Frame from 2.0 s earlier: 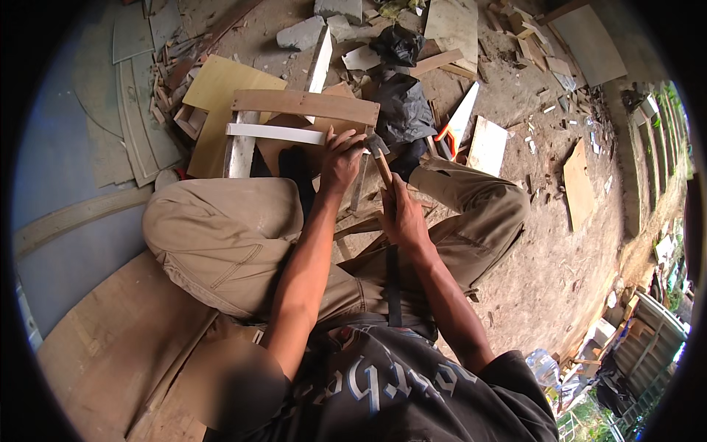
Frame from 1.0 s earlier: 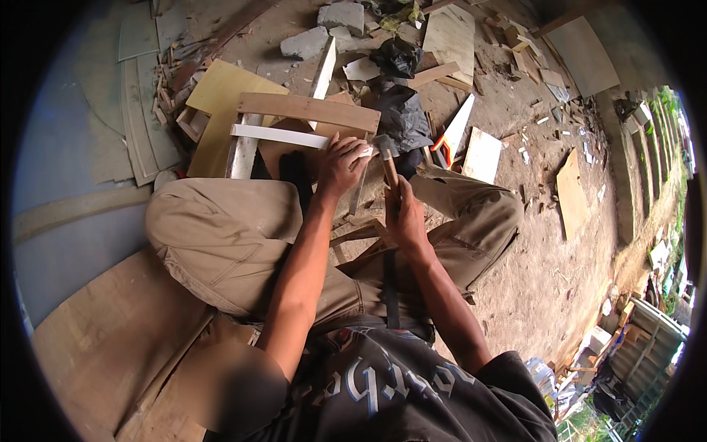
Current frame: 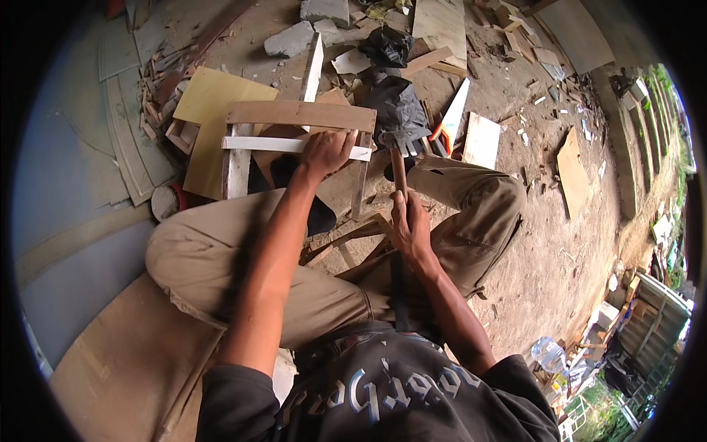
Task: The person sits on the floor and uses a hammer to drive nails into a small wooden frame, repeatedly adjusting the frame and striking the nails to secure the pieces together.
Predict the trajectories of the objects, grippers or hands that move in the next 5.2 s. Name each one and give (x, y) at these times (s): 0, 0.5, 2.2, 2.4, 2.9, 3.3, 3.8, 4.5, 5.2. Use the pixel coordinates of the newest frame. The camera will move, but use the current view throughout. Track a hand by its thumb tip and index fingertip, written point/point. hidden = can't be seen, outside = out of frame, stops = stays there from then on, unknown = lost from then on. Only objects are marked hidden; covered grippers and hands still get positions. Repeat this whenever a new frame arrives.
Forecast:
claw hammer with wooden handle: (399, 171) (392, 188) (406, 204) (405, 190) (398, 178) (432, 150) (438, 150) stops
large black plastic bag: (395, 108) (395, 108) (395, 108) (395, 108) (395, 108) (395, 108) (394, 107) (428, 101) (438, 103)
left hand: (359, 137)/(349, 138) (353, 140)/(346, 148) (353, 130)/(345, 147) (353, 132)/(345, 148) (350, 133)/(345, 148) (360, 111)/(348, 101) (355, 117)/(344, 111) (355, 118)/(345, 111) (356, 127)/(346, 116)
right hand: (398, 197)/(398, 200) (391, 217)/(383, 220) (389, 216)/(384, 219) (393, 214)/(390, 218) (394, 205)/(390, 219) (429, 162)/(433, 157) (392, 129)/(397, 115) (456, 86)/(471, 73) (373, 60)/(369, 57)

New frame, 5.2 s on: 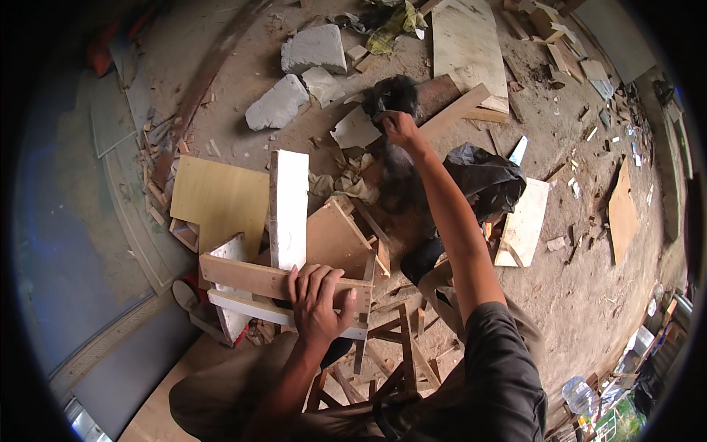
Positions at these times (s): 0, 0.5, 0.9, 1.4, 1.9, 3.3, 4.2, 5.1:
claw hammer with wooden handle: (486, 232) (486, 232) (486, 232) (486, 232) (486, 232) (493, 242) (411, 277) (369, 292)
white wooden strip: (283, 316) (283, 316) (283, 316) (283, 316) (283, 316) (292, 257) (293, 274) (291, 270)
left hand: (351, 290)/(339, 271) (352, 296)/(342, 277) (348, 293)/(338, 275) (344, 273)/(335, 251) (408, 336)/(408, 323) (203, 273)/(203, 268) (218, 275)/(218, 270) (213, 277)/(214, 269)
right hand: (387, 122)/(382, 116) (396, 97)/(397, 100) (401, 91)/(405, 92) (406, 263)/(398, 276) (425, 321)/(412, 326) (458, 275)/(461, 265) (372, 310)/(384, 301) (357, 341)/(359, 336)

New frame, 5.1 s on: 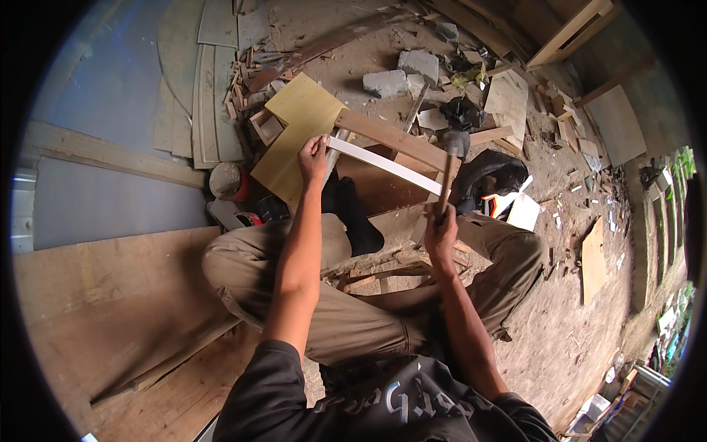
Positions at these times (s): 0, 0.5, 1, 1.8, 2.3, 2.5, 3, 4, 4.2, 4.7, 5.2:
claw hammer with wooden handle: (449, 179) (401, 191) (395, 186) (343, 154) (347, 158) (350, 163) (394, 176) (453, 179) (438, 179) (404, 165) (401, 164)
left hand: (324, 137)/(325, 135) (328, 140)/(328, 137) (330, 140)/(329, 137) (331, 144)/(330, 140) (332, 144)/(331, 139) (330, 146)/(331, 141) (330, 146)/(330, 139) (333, 152)/(330, 143) (343, 154)/(331, 140) stops
right hand: (432, 212)/(436, 207) (398, 226)/(404, 225) (391, 221)/(397, 221) (350, 190)/(362, 193) (355, 193)/(367, 194) (359, 195)/(369, 197) (395, 208)/(405, 208) (438, 212)/(445, 210) (423, 215)/(433, 211) (404, 200)/(416, 195) (404, 197)/(414, 191)

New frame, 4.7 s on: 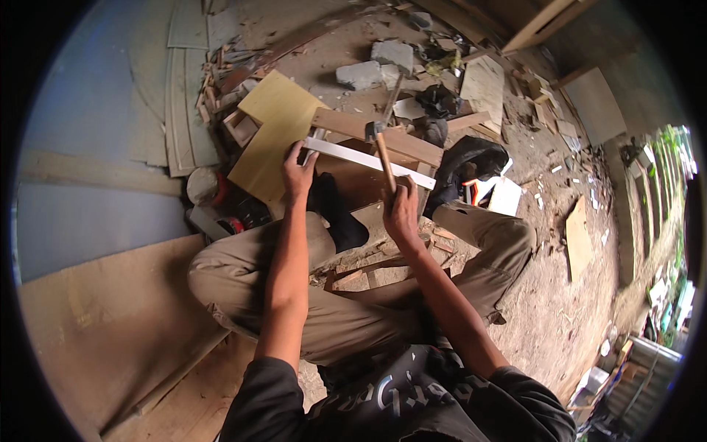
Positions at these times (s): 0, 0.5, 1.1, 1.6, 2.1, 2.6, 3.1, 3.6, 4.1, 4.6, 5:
claw hammer with wooden handle: (383, 157) (381, 157) (381, 158) (381, 157) (366, 153) (369, 150) (370, 150) (344, 148) (332, 154) (336, 150) (332, 158)
left hand: (316, 153)/(303, 141) (318, 154)/(303, 138) (317, 156)/(301, 140) (321, 156)/(304, 140) (316, 145)/(305, 140) (325, 146)/(307, 144) (331, 142)/(335, 153) (330, 138)/(336, 150) (332, 138)/(337, 154) (333, 141)/(339, 154) (337, 142)/(337, 156)
right hand: (386, 193)/(398, 187) (386, 190)/(395, 183) (384, 190)/(394, 182) (384, 189)/(393, 183) (372, 185)/(379, 175) (376, 183)/(382, 175) (376, 185)/(384, 175) (354, 186)/(365, 185) (347, 190)/(357, 185) stops

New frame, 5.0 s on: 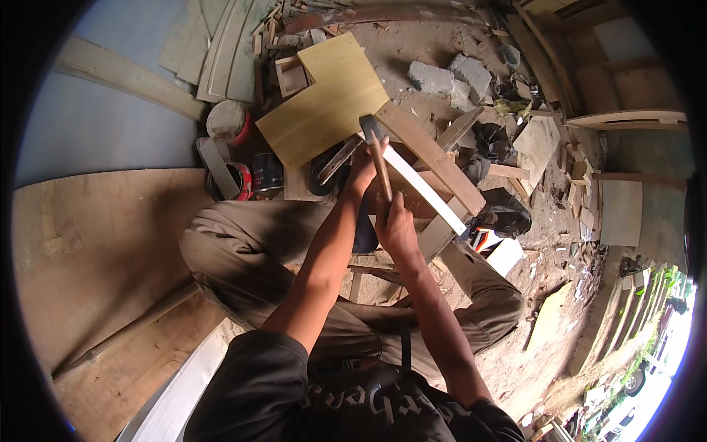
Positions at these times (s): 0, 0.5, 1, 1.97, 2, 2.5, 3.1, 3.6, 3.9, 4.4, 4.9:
claw hammer with wooden handle: (379, 160) (391, 158) (378, 163) (380, 158) (389, 159) (373, 166) (380, 158) (401, 147) (479, 203) (487, 228) (489, 233)
white wooden strip: (413, 177) (412, 178) (416, 180) (412, 178) (416, 178) (416, 179) (417, 179) (412, 176) (409, 176) (415, 154) (418, 162)
left hand: (385, 141)/(378, 154) (382, 139)/(381, 146) (389, 142)/(385, 153) (388, 141)/(384, 150) (390, 141)/(386, 150) (388, 138)/(381, 142) (394, 144)/(387, 154) (386, 142)/(385, 147) (380, 141)/(382, 149) (403, 133)/(409, 136) (412, 145)/(415, 147)
right hand: (381, 202)/(392, 200) (384, 199)/(392, 202) (381, 199)/(390, 201) (379, 199)/(386, 204) (381, 199)/(388, 203) (374, 202)/(381, 206) (379, 196)/(387, 203) (397, 182)/(405, 190) (466, 226)/(469, 234) (465, 237)/(462, 252) (471, 239)/(460, 250)

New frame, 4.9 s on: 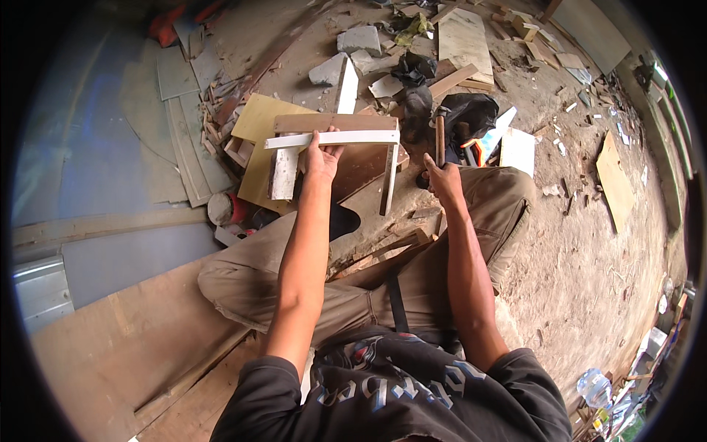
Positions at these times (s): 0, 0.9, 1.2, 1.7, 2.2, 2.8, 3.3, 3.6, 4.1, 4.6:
claw hammer with wooden handle: (440, 139) (432, 144) (434, 146) (431, 148) (431, 147) (429, 147) (426, 148) (428, 145) (420, 136) (417, 130)
white wooden strip: (333, 137) (339, 133) (339, 132) (337, 133) (339, 144) (335, 145) (333, 149) (334, 145) (340, 139) (347, 138)
left hand: (314, 131)/(322, 129) (331, 125)/(331, 127) (331, 123)/(329, 126) (327, 126)/(331, 127) (330, 135)/(335, 135) (327, 137)/(331, 136) (323, 141)/(327, 139) (328, 137)/(328, 136) (342, 130)/(340, 130) (332, 130)/(331, 136)
right hand: (425, 156)/(429, 174) (422, 154)/(429, 170) (425, 156)/(433, 170) (423, 157)/(433, 172) (424, 159)/(430, 173) (421, 159)/(428, 178) (417, 161)/(425, 183) (417, 157)/(424, 177) (406, 145)/(409, 157) (408, 140)/(416, 145)

